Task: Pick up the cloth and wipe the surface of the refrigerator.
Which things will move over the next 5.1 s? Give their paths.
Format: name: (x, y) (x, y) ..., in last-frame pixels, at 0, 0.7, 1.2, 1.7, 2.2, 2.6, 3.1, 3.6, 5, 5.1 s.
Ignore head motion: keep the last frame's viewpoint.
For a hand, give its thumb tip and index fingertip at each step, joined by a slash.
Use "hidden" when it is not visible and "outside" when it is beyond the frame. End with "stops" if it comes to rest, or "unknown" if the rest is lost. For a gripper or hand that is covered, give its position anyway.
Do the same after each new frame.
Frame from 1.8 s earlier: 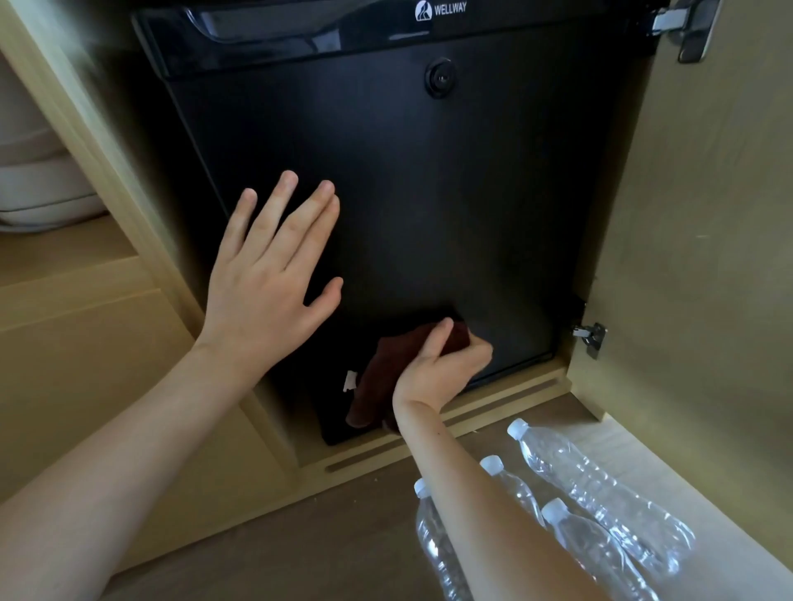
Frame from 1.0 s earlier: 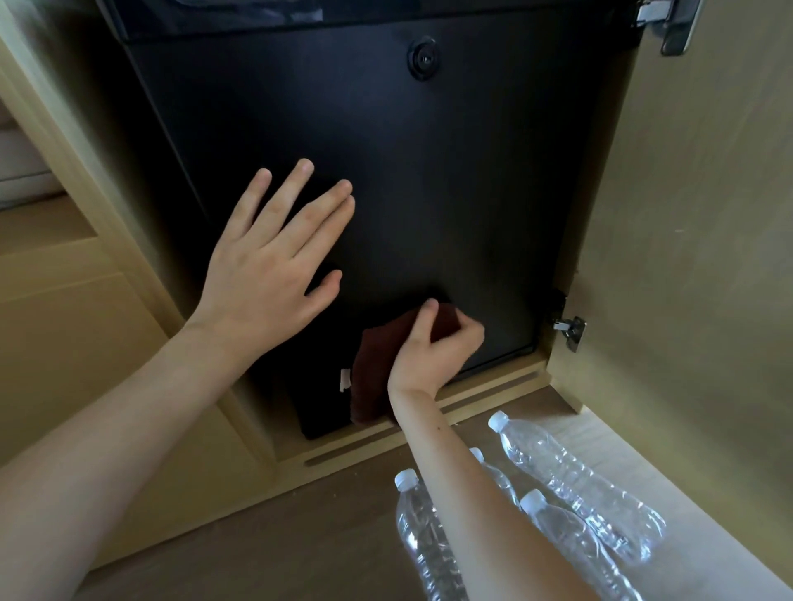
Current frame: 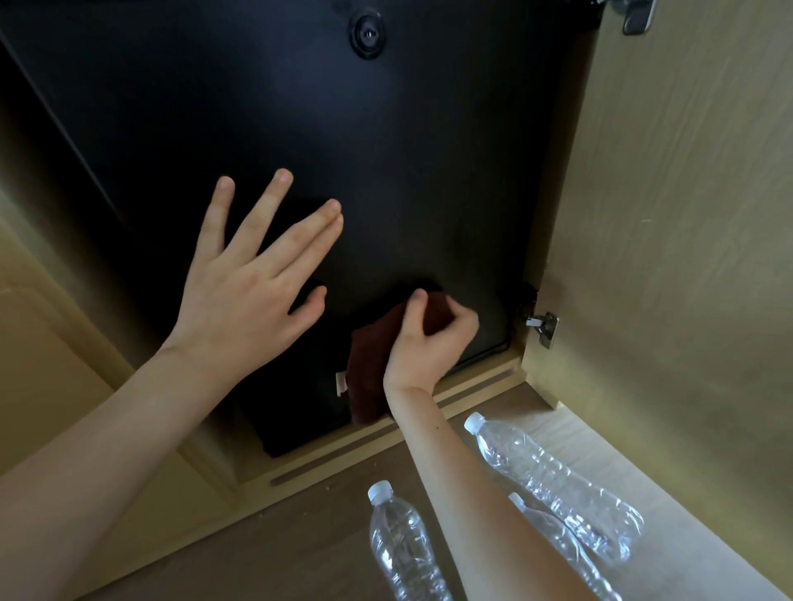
dark brown cloth: (375, 353) (390, 334) (395, 323) (404, 330) (411, 329) (427, 315) (442, 314) (443, 288) (423, 250) (417, 259)
left hand: (316, 270)/(327, 201) (329, 270)/(342, 207) (335, 265)/(342, 203) (354, 261)/(355, 189) (389, 279)/(396, 195) (389, 274)/(393, 199) (391, 273)/(391, 202) (393, 272)/(391, 202) (384, 275)/(389, 209) (370, 277)/(376, 216)
right hand: (424, 290)/(441, 297) (433, 275)/(450, 275) (442, 261)/(459, 264) (450, 267)/(466, 270) (461, 268)/(473, 274) (468, 253)/(484, 256) (490, 255)/(501, 259) (495, 223)/(506, 227) (463, 169)/(479, 172) (454, 184)/(468, 187)

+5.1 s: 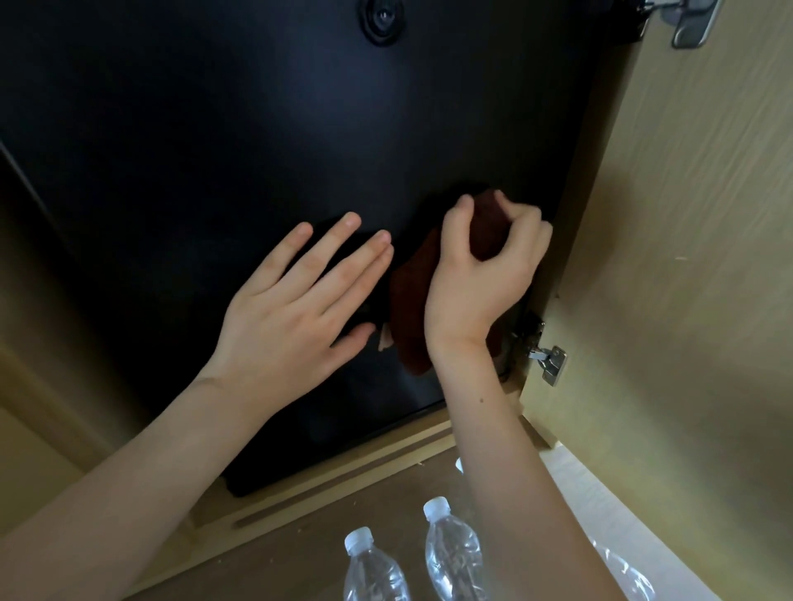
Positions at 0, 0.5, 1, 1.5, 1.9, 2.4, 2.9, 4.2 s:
dark brown cloth: (419, 283) (375, 351) (355, 392) (306, 419) (267, 472) (283, 465) (347, 416) (259, 487)
left hand: (364, 301)/(376, 231) (307, 313)/(310, 235) (269, 319)/(267, 238) (241, 319)/(224, 231) (243, 317)/(227, 230) (243, 316)/(228, 230) (276, 304)/(270, 213) (214, 283)/(207, 201)
right hand: (468, 201)/(482, 206) (429, 267)/(448, 271) (401, 312)/(419, 315) (355, 339)/(378, 345) (327, 404)/(351, 411) (345, 389)/(362, 396) (416, 345)/(425, 351) (303, 414)/(328, 412)

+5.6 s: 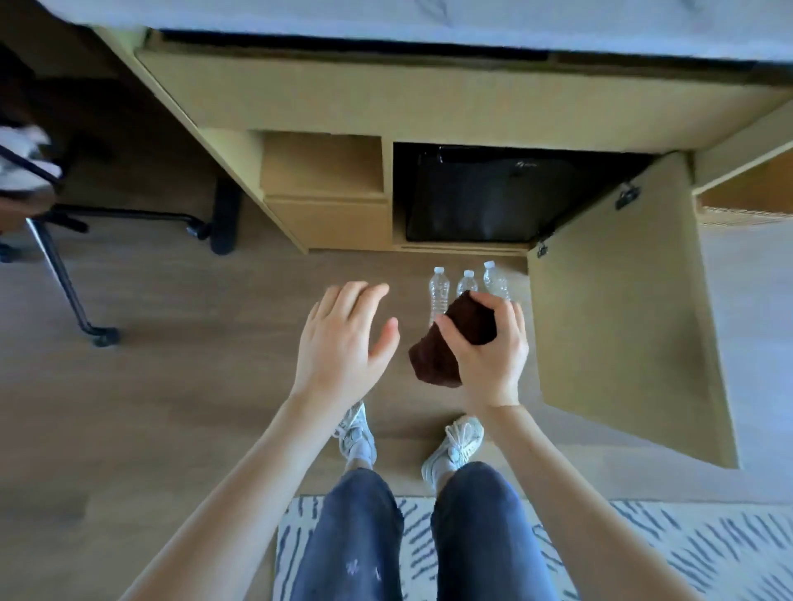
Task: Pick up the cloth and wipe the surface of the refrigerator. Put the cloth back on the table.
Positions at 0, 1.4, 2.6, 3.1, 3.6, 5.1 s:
dark brown cloth: (449, 342) (228, 50) outside outside outside outside
left hand: (387, 317)/(379, 292) outside outside outside outside outside
right hand: (439, 319)/(467, 298) outside outside outside outside outside

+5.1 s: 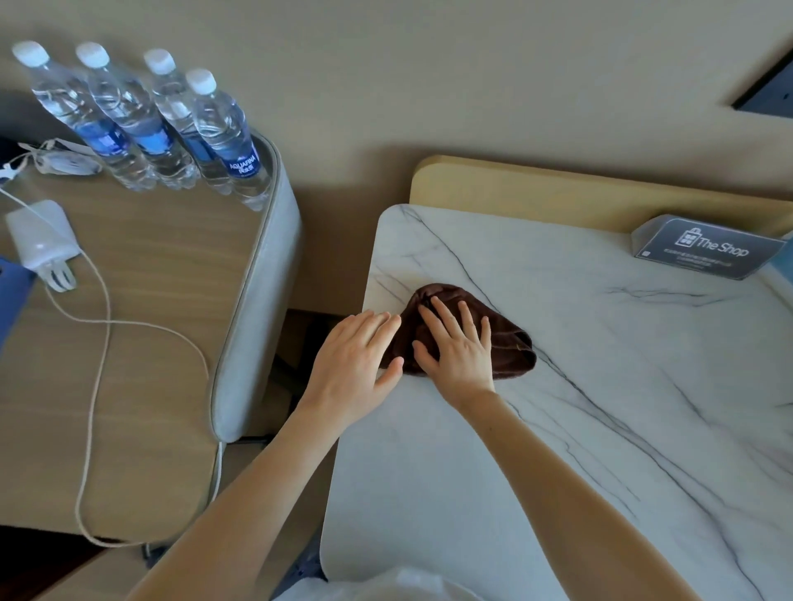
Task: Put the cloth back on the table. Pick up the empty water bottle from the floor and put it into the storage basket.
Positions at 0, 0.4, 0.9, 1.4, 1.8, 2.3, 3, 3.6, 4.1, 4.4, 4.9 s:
dark brown cloth: (461, 332) (455, 255) (448, 255) (448, 255) (448, 255) (448, 255) (448, 255) (448, 255) (448, 255) (448, 255) hidden
left hand: (397, 354)/(393, 319) (395, 296)/(388, 268) (400, 315)/(396, 283) (371, 482)/(371, 427) (402, 551)/(406, 471) outside outside outside outside outside outside
right hand: (417, 342)/(424, 307) (417, 259)/(426, 232) (446, 298)/(456, 274) (427, 480)/(447, 442) (468, 561)/(498, 514) outside outside outside outside outside outside

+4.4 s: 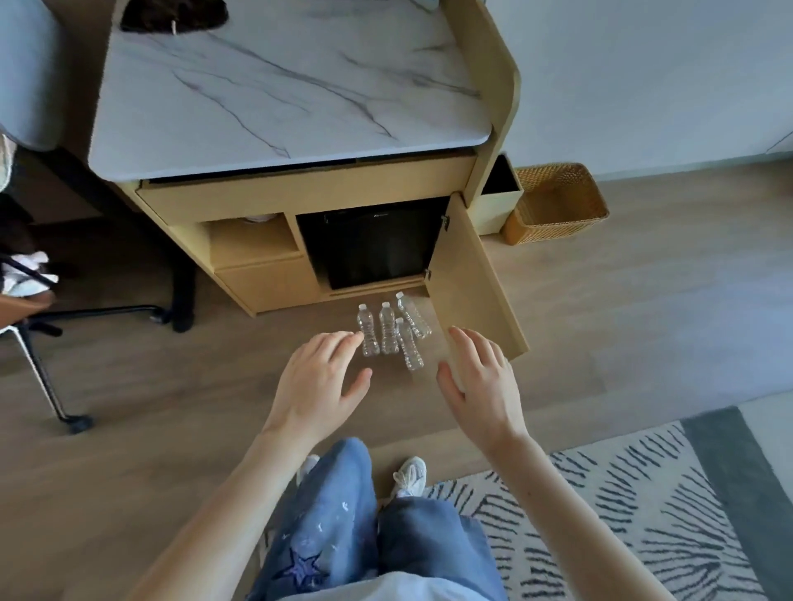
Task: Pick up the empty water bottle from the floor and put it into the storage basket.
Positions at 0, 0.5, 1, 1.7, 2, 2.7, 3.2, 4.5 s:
empty clear plastic bottle: (368, 330) (368, 330) (368, 330) (368, 330) (367, 335) (359, 327) (365, 216) outside
empty clear plastic bottle: (388, 328) (388, 328) (388, 328) (388, 328) (383, 329) (387, 316) (414, 205) outside
left hand: (365, 367)/(356, 341) (357, 297)/(352, 282) (364, 328)/(360, 316) (373, 334)/(359, 321) (373, 337)/(360, 334) (365, 327)/(357, 334) (378, 225)/(360, 228) outside
right hand: (447, 365)/(453, 336) (404, 294)/(408, 275) (381, 325)/(384, 315) (377, 337)/(390, 324) (374, 338)/(389, 326) (380, 329)/(386, 327) (401, 242)/(422, 228) outside

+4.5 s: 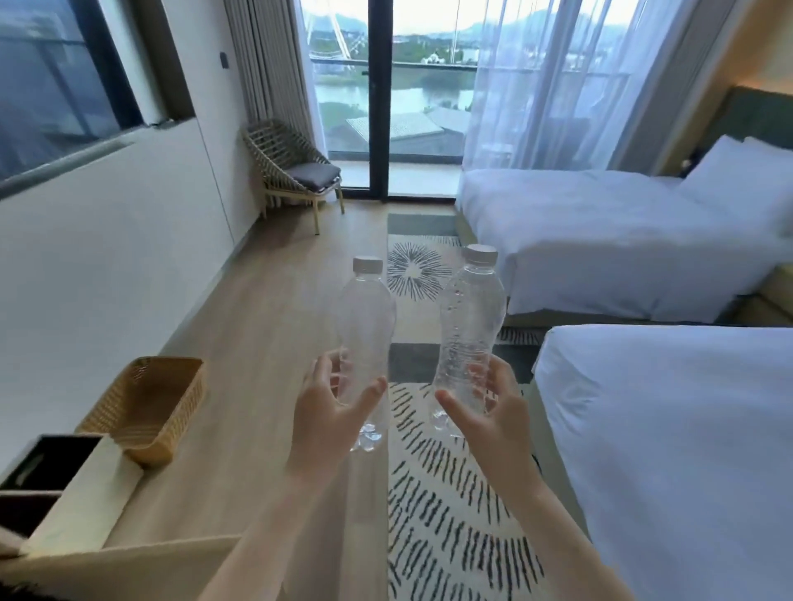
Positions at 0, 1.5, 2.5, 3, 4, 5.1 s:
empty clear plastic bottle: (365, 349) (304, 153) (134, 204) (68, 226) (132, 415) (165, 433)
empty clear plastic bottle: (468, 337) (318, 157) (148, 188) (76, 222) (119, 411) (147, 432)
left hand: (384, 379)/(355, 355) (309, 177)/(298, 168) (150, 218)/(132, 226) (87, 238)/(73, 241) (130, 406)/(141, 419) (157, 427)/(175, 429)
right hand: (434, 392)/(464, 355) (321, 185)/(322, 166) (171, 210)/(158, 198) (106, 236)/(91, 230) (136, 400)/(124, 411) (159, 418)/(146, 430)

